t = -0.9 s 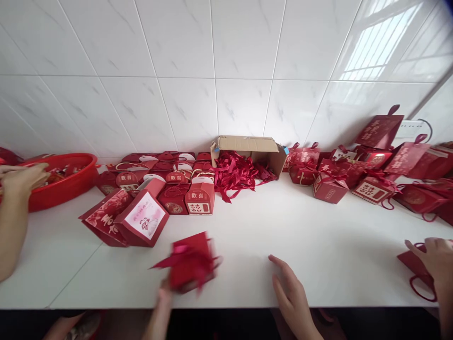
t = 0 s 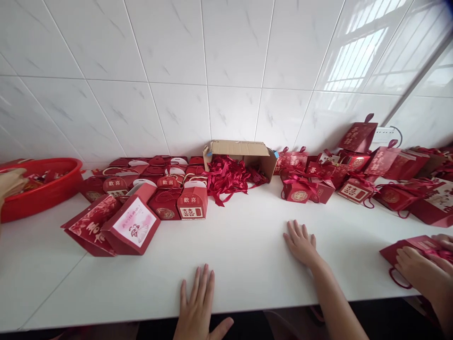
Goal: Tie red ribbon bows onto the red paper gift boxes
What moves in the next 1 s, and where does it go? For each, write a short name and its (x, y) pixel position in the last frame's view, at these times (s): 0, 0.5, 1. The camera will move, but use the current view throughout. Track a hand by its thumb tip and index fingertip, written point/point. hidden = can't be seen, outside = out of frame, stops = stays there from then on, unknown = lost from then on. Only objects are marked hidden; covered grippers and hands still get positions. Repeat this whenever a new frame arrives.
red gift box with pink and white label: (132, 224) (132, 224) (151, 236)
left hand: (225, 312)/(216, 273) (148, 258)/(98, 255) (140, 236)/(104, 226)
right hand: (286, 231)/(289, 220) (288, 237)/(289, 226) (286, 244)/(288, 234)

